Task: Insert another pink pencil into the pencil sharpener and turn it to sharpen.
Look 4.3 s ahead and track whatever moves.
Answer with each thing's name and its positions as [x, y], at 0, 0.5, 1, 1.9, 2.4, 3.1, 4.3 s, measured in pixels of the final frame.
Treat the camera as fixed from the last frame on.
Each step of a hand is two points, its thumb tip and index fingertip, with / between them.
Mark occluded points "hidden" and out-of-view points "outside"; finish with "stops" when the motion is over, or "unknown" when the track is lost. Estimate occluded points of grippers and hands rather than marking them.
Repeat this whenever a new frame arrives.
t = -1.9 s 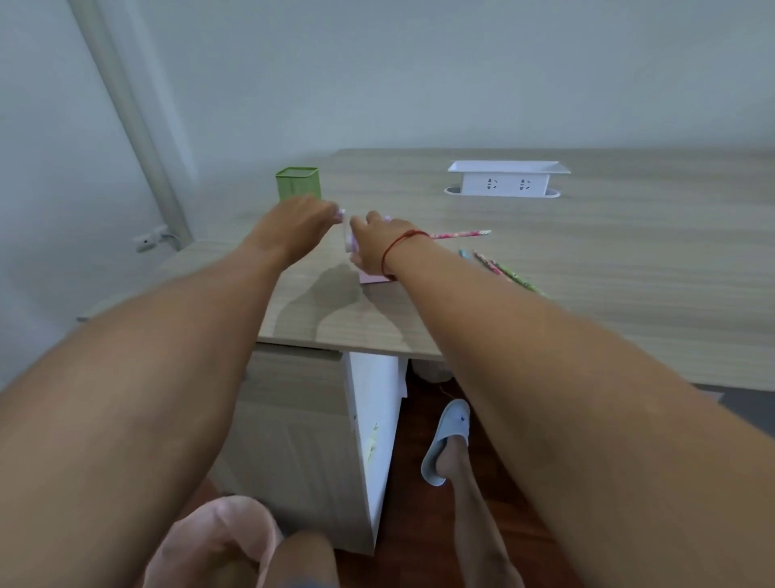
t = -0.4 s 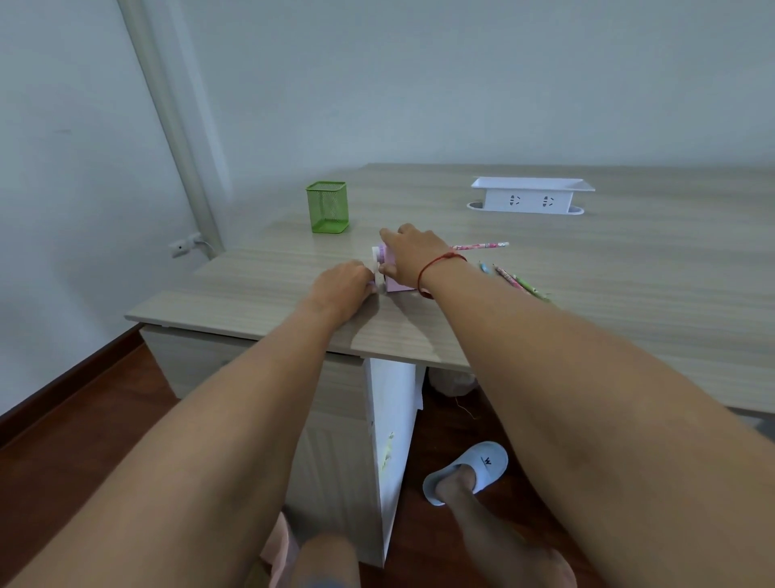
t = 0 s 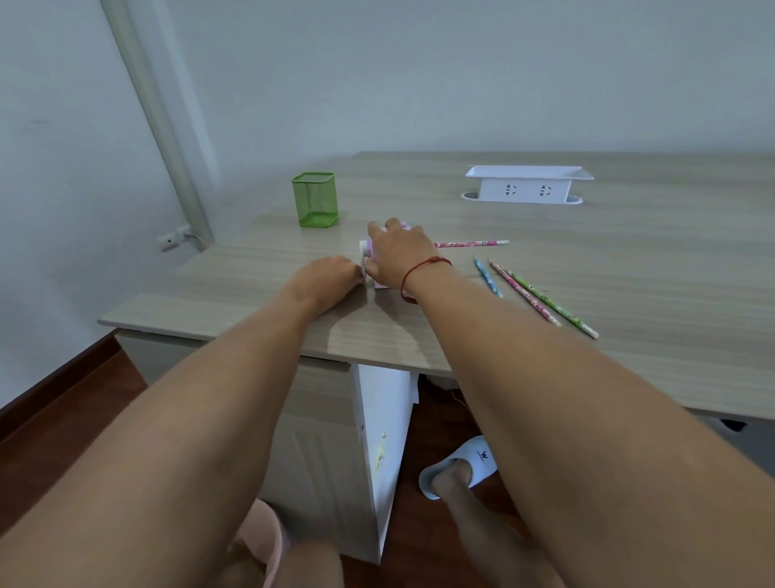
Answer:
left hand: [357, 275]/[352, 279] [354, 214]/[348, 218] [347, 232]/[343, 241] [351, 278]/[351, 278] [356, 265]/[350, 262] [351, 220]/[341, 226] [350, 273]/[344, 279]
right hand: [370, 257]/[376, 238] [374, 250]/[380, 226] [369, 253]/[377, 226] [372, 250]/[376, 227] [367, 255]/[376, 231] [372, 242]/[377, 219] [367, 251]/[377, 229]

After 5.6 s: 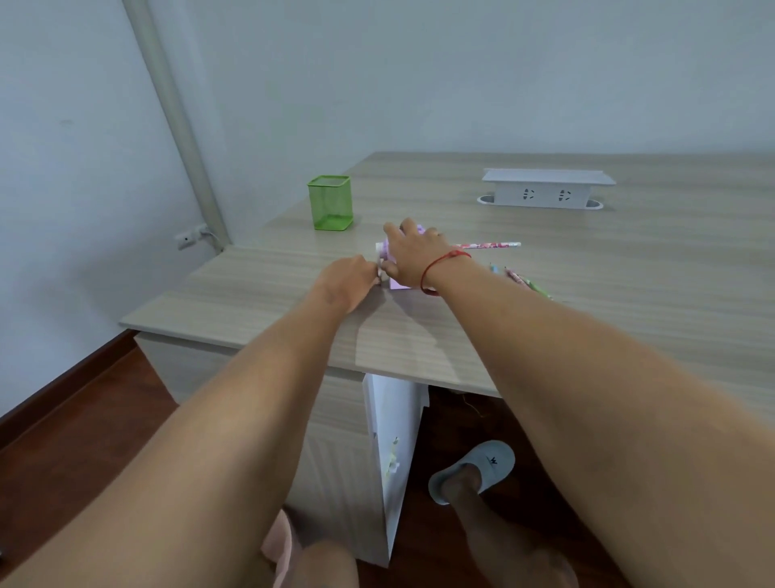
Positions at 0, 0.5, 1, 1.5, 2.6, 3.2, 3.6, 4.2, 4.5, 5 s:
pink patterned pencil: [482, 245] [482, 245] [482, 245] [482, 245] [482, 245] [482, 245] [482, 245] [482, 245] [482, 245] [468, 255]
left hand: [373, 272]/[366, 275] [369, 276]/[365, 281] [369, 224]/[362, 230] [371, 267]/[364, 265] [375, 215]/[367, 221] [375, 274]/[370, 278] [372, 217]/[363, 221] [373, 267]/[370, 269] [370, 268]/[367, 274] [369, 230]/[377, 241]
right hand: [383, 258]/[394, 231] [389, 255]/[395, 240] [394, 251]/[398, 234] [386, 256]/[394, 235] [394, 251]/[399, 225] [390, 250]/[394, 229] [393, 251]/[396, 228] [389, 253]/[394, 230] [387, 268]/[399, 225] [448, 248]/[436, 247]

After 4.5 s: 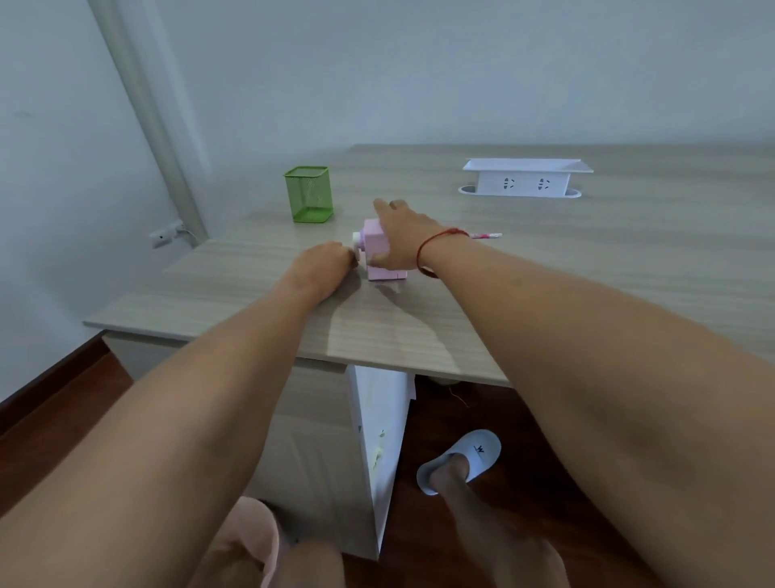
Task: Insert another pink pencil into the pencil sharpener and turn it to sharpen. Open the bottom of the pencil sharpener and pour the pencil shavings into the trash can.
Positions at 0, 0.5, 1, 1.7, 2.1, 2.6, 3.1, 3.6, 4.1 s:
pink and purple crank pencil sharpener: [383, 250] [384, 255] [390, 255] [402, 259] [401, 258] [401, 259] [402, 261] [403, 262] [397, 265]
translucent pink shavings drawer: [395, 272] [395, 272] [395, 272] [395, 272] [395, 272] [402, 273] [404, 276] [444, 253] [399, 185]
pink patterned pencil: [477, 236] [449, 242] [458, 248] [555, 273] [565, 290] [575, 296] [575, 296] hidden hidden
left hand: [351, 259]/[348, 265] [347, 219]/[356, 230] [380, 219]/[379, 235] [391, 224]/[391, 238] [389, 223]/[390, 234] [390, 224]/[394, 246] [412, 229]/[399, 247] [411, 229]/[402, 245] [383, 191]/[388, 213]
right hand: [368, 258]/[379, 214] [429, 236]/[417, 236] [446, 237]/[438, 242] [551, 260]/[544, 259] [559, 263]/[551, 258] [404, 295]/[415, 267] [403, 281]/[425, 285] [456, 273]/[467, 261] [400, 205]/[426, 189]

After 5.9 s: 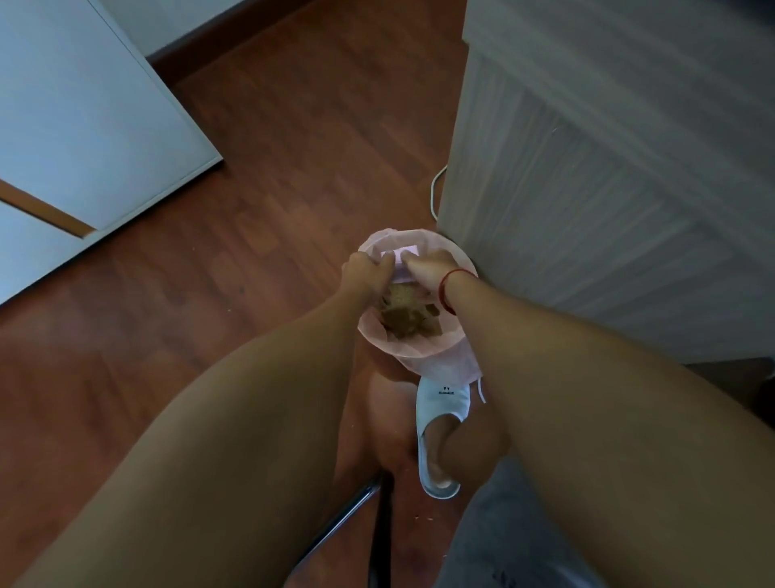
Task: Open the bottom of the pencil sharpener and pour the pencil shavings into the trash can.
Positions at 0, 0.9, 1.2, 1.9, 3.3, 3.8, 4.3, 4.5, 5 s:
translucent pink shavings drawer: [401, 262] [406, 264] [402, 258] [401, 249] [391, 240] [392, 239] [395, 243] [396, 243] [371, 153]
left hand: [387, 252]/[388, 277] [389, 247]/[394, 268] [393, 235]/[372, 262] [392, 226]/[381, 252] [381, 214]/[384, 246] [383, 214]/[375, 249] [386, 225]/[390, 249] [385, 223]/[393, 251] [353, 172]/[355, 141]
right hand: [405, 249]/[413, 260] [412, 251]/[419, 260] [399, 230]/[426, 259] [408, 227]/[430, 246] [393, 210]/[425, 235] [395, 216]/[410, 242] [398, 223]/[402, 243] [398, 225]/[398, 248] [386, 176]/[388, 128]

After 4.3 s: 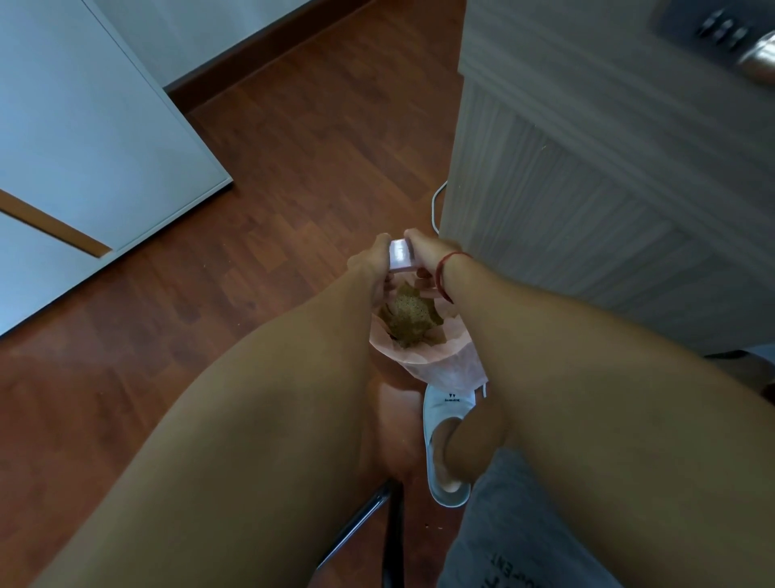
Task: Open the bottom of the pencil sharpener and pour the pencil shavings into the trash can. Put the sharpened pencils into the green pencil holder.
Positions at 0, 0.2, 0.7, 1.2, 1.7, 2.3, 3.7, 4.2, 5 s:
translucent pink shavings drawer: [400, 253] [400, 253] [380, 169] hidden hidden outside outside outside outside
left hand: [391, 237]/[395, 259] [390, 235]/[398, 261] [363, 188]/[364, 161] unknown
right hand: [402, 234]/[406, 253] [403, 237]/[403, 258] [393, 191]/[393, 149] unknown

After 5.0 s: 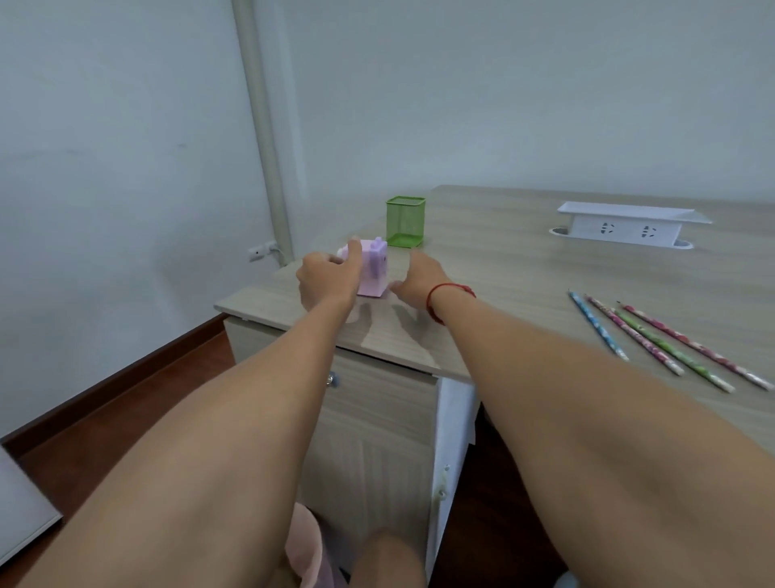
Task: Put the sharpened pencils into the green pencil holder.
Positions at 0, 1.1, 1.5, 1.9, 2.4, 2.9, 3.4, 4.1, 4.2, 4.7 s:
pink patterned pencil: [695, 346] [695, 346] [695, 346] [695, 346] [695, 346] [695, 346] [695, 346] [695, 346] [695, 346] [713, 345]
blue patterned pencil: [598, 325] [587, 333] [552, 274] [439, 128] [389, 132] [392, 192] [391, 195] stops
pink patterned pencil: [634, 335] [643, 336] [622, 275] [507, 138] [428, 134] [414, 192] [412, 192] [400, 208] stops
left hand: [352, 237]/[352, 273] [589, 317]/[566, 296] [544, 273]/[538, 266] [439, 127]/[434, 130] [392, 134]/[384, 128] [394, 191]/[392, 194] [390, 192]/[385, 202] [566, 229]/[527, 220] [596, 260]/[555, 250] [636, 318]/[613, 295]
right hand: [393, 284]/[406, 262] [635, 341]/[655, 334] [625, 282]/[632, 286] [495, 157]/[511, 140] [420, 142]/[428, 131] [412, 189]/[413, 189] [417, 194]/[426, 189] [623, 234]/[629, 225] [664, 263]/[669, 254] [708, 342]/[705, 330]

